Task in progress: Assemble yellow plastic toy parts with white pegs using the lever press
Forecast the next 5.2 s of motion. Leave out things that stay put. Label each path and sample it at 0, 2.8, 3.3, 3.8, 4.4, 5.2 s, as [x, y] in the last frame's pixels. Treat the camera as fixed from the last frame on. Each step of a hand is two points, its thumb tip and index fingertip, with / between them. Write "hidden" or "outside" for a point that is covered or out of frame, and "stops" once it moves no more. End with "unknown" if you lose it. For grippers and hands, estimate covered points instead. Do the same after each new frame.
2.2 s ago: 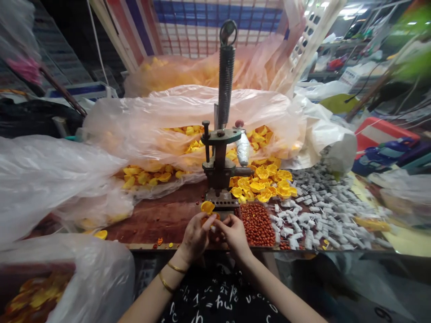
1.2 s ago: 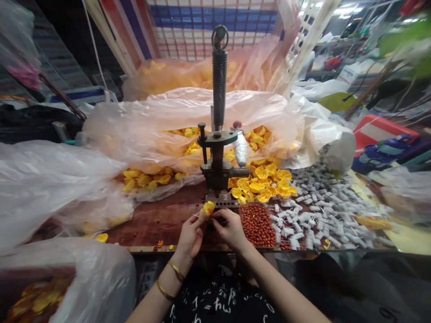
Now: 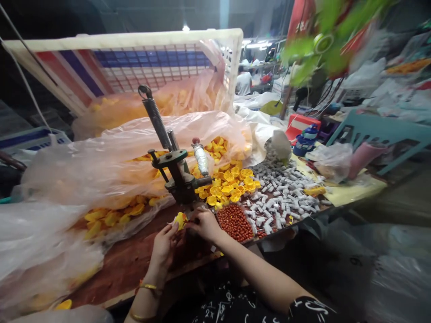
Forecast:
yellow plastic toy shell: hidden hidden hidden [137, 218] [142, 229] [181, 233]
white plastic peg piece: hidden hidden hidden hidden [253, 180] [186, 248]
right hand: [185, 224]/[191, 223] [263, 162]/[263, 169] [273, 187]/[274, 186] unknown

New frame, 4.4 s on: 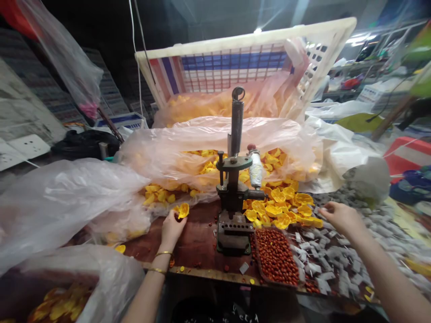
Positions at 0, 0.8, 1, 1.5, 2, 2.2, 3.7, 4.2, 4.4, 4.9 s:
press lever with wrapped handle and red knob: [255, 167] [255, 167] [255, 167] [255, 167] [255, 167] [255, 167] [286, 181] [255, 166] stops
yellow plastic toy shell: [182, 211] [218, 234] [218, 232] [216, 231] [220, 232] [221, 231] [231, 220] [126, 237] outside hidden
white plastic peg piece: [322, 211] [220, 251] [219, 244] [212, 235] [215, 237] [215, 237] hidden hidden outside hidden
left hand: [185, 217]/[179, 215] [215, 248]/[218, 236] [217, 250]/[223, 242] [218, 237]/[216, 229] [218, 236]/[218, 230] [219, 237]/[219, 230] [232, 226]/[232, 223] [163, 225]/[167, 221] [168, 218]/[163, 212] [177, 207]/[177, 203]
right hand: [317, 212]/[322, 214] [220, 246]/[229, 251] [223, 243]/[230, 251] [267, 244]/[266, 246] [226, 246]/[227, 248] [224, 244]/[224, 247] [295, 168]/[274, 165] [291, 203]/[295, 208] [307, 235]/[304, 231] [287, 232]/[289, 230]

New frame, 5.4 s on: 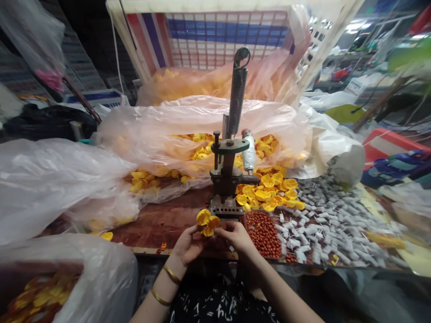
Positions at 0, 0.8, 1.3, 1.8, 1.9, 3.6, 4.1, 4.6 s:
yellow plastic toy shell: [207, 222] [217, 221] [210, 213] [213, 215] [213, 215] hidden hidden hidden
white plastic peg piece: [215, 231] [211, 229] [205, 219] [208, 220] [208, 219] hidden hidden hidden
left hand: [204, 224]/[208, 222] [209, 220]/[211, 214] [210, 222]/[208, 213] [212, 221]/[213, 218] [212, 222]/[213, 219] [128, 227]/[112, 218] unknown
right hand: [212, 228]/[220, 234] [218, 242]/[210, 231] [256, 226]/[253, 230] [216, 223]/[216, 224] [216, 224]/[217, 224] unknown

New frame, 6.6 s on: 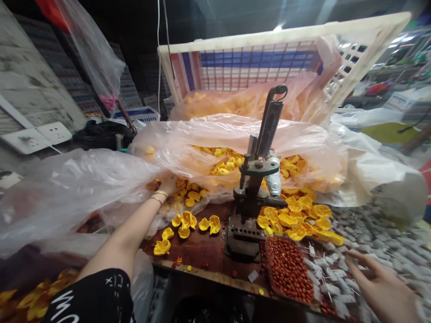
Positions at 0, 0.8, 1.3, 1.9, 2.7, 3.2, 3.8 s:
yellow plastic toy shell: hidden [232, 248] [236, 237] [228, 242] [231, 246] [239, 235] [232, 232]
white plastic peg piece: hidden [255, 252] [249, 255] [243, 245] [241, 246] [241, 247] [227, 237]
left hand: [182, 186]/[180, 178] [234, 247]/[238, 243] [236, 235]/[237, 228] [233, 246]/[231, 235] [230, 245]/[231, 224] [241, 253]/[241, 240] [229, 238]/[229, 233]
right hand: [347, 260]/[348, 255] [255, 257]/[255, 250] [249, 260]/[246, 252] [241, 246]/[244, 249] [234, 251]/[237, 243] [252, 248]/[254, 247] [256, 246]/[251, 243]

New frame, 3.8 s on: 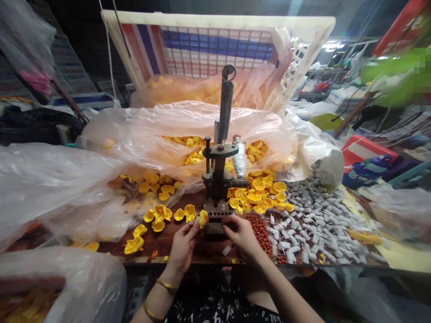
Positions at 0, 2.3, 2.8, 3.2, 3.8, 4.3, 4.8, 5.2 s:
press lever with wrapped handle and red knob: [239, 157] [251, 145] [238, 152] stops
yellow plastic toy shell: [203, 218] [207, 203] hidden hidden hidden hidden hidden hidden
yellow plastic toy shell: [185, 214] [185, 214] [185, 214] [184, 211] [190, 217] [200, 222] [188, 216] [189, 218]
white plastic peg piece: [199, 223] [208, 206] hidden hidden hidden hidden hidden hidden
white plastic peg piece: hidden hidden hidden hidden [277, 217] [237, 219] [186, 223] [186, 222]
left hand: [200, 224]/[201, 220] [214, 212]/[214, 209] unknown
right hand: [226, 226]/[222, 225] [261, 141]/[252, 138] [240, 171]/[237, 173] [258, 180]/[257, 180] [275, 217]/[275, 217] [207, 239]/[203, 240] [251, 229]/[244, 229] [258, 228]/[252, 228]

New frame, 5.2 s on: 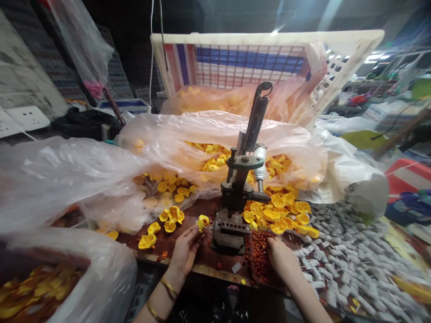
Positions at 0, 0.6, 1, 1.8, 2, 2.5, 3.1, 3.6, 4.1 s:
press lever with wrapped handle and red knob: [260, 163] [260, 163] [260, 163] [264, 153] [295, 156] [258, 166] stops
yellow plastic toy shell: [203, 223] [214, 226] [217, 230] [231, 219] [230, 217] [215, 214] hidden hidden hidden
yellow plastic toy shell: [176, 215] [176, 215] [176, 215] [176, 215] [176, 215] [176, 215] [174, 215] [199, 229] [207, 227]
white plastic peg piece: [199, 226] [209, 230] [213, 232] [228, 221] [227, 220] [212, 215] hidden hidden hidden
white plastic peg piece: hidden hidden hidden hidden hidden hidden hidden [306, 252] [255, 235]
left hand: [200, 227]/[200, 224] [212, 232]/[213, 230] [215, 235]/[217, 234] [229, 223]/[232, 223] [229, 224]/[231, 224] [219, 215]/[221, 213] [178, 213]/[161, 206] [199, 238]/[204, 224] [207, 239]/[208, 228]
right hand: [275, 247]/[267, 246] [220, 234]/[219, 232] [221, 238]/[221, 235] [277, 141]/[265, 152] [287, 156]/[275, 156] [262, 156]/[258, 164] [310, 263]/[310, 261] [308, 254]/[307, 252] [259, 240]/[265, 245]

